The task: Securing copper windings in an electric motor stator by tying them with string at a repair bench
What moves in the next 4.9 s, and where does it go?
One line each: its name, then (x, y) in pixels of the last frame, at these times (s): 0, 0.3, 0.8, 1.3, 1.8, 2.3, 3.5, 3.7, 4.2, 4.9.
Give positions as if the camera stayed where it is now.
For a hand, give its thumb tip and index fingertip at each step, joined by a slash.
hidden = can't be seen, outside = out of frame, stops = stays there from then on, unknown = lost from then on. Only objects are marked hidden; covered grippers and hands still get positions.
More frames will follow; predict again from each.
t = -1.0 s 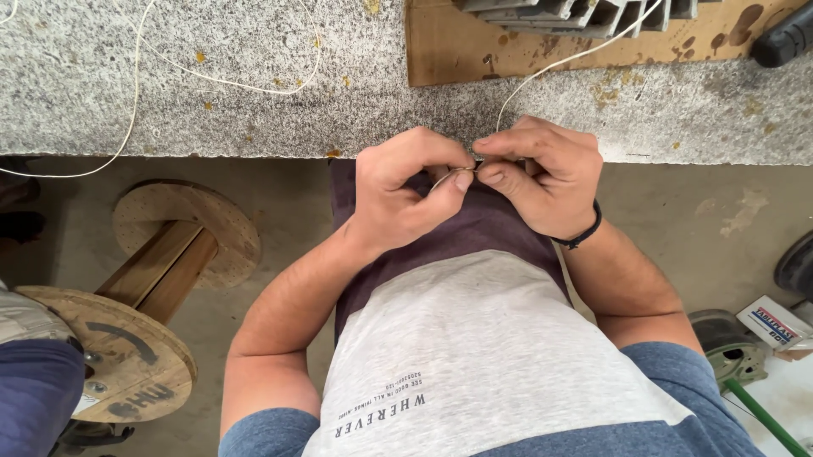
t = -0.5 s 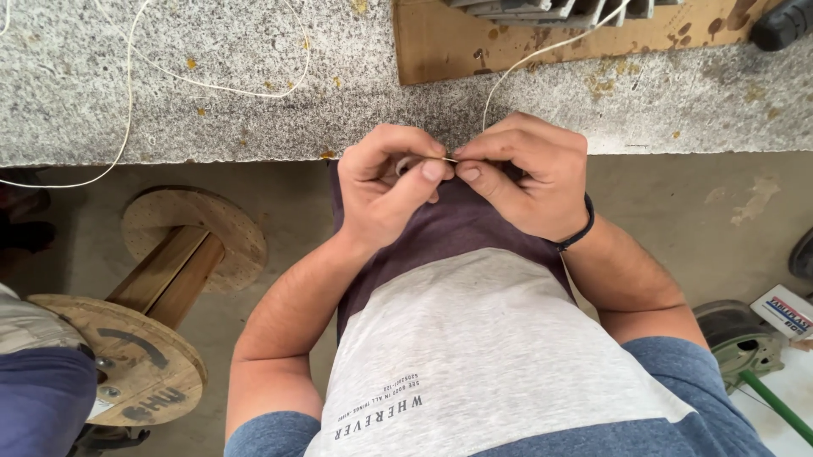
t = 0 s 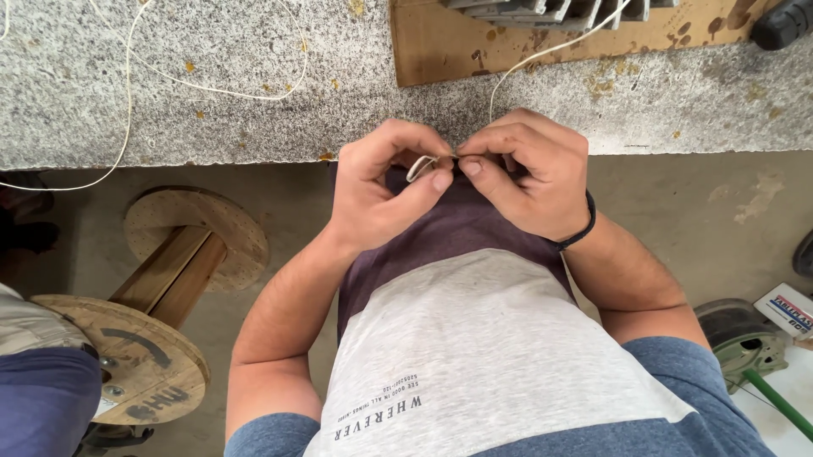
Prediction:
short white string with knotted loop: (497, 86) (500, 80) (501, 77) (506, 76) (511, 77) (507, 71) (356, 156) (410, 164) (345, 146) (479, 155)
long white string: (130, 76) (130, 76) (130, 76) (130, 76) (130, 76) (130, 76) (130, 76) (130, 76) (125, 163) (128, 140)
thin copper wire needle: hidden hidden hidden hidden hidden hidden outside (30, 16) (172, 104) (346, 212)
left hand: (451, 172)/(447, 144) (440, 144)/(445, 128) (429, 149)/(436, 139) (417, 146)/(421, 137) (416, 146)/(421, 130) (411, 149)/(413, 129) (315, 164)/(319, 145) (319, 178)/(320, 163) (290, 202)/(291, 187) (359, 201)/(368, 187)
right hand: (463, 156)/(459, 148) (460, 146)/(455, 134) (462, 141)/(458, 138) (471, 135)/(467, 132) (477, 137)/(476, 132) (478, 136)/(476, 129) (314, 127)/(300, 117) (163, 55)/(168, 52) (156, 16)/(203, 24) (470, 219)/(479, 209)

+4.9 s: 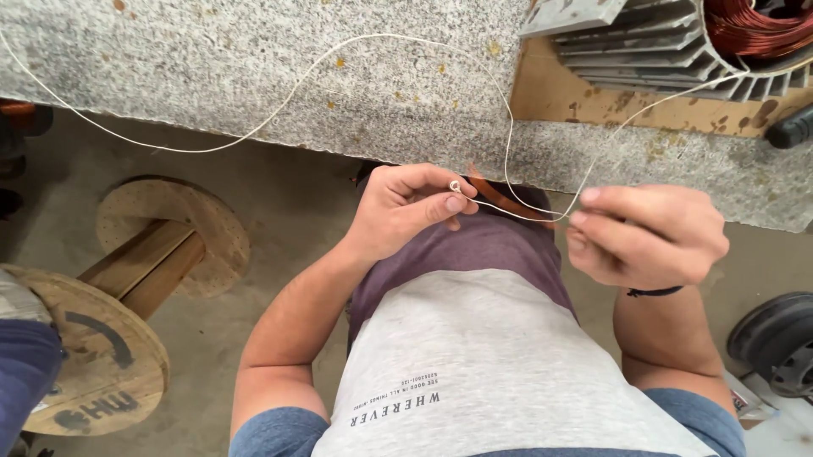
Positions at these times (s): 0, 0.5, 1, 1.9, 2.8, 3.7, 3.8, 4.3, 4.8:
short white string with knotted loop: (584, 180) (600, 175) (593, 168) (510, 185) (607, 124) (597, 126) (597, 128) (604, 122) (606, 125)
long white string: (277, 112) (286, 103) (283, 99) (303, 85) (303, 85) (283, 90) stops
thin copper wire needle: (506, 201) (534, 238) (504, 207) (497, 166) (477, 158) (464, 162) (469, 142) (467, 156) (468, 170)
left hand: (462, 204)/(469, 194) (477, 200)/(484, 191) (486, 207)/(490, 200) (493, 189)/(487, 192) (506, 202)/(507, 193) (507, 204)/(501, 204) (506, 204)/(500, 204) (513, 214)/(508, 212) (510, 220)/(504, 221)
right hand: (576, 230)/(579, 224) (585, 233)/(585, 237) (544, 201)/(554, 203) (453, 132)/(476, 148) (526, 190)/(526, 189) (521, 191)/(514, 188) (521, 192)/(513, 188) (527, 194)/(519, 202) (526, 189)/(528, 198)

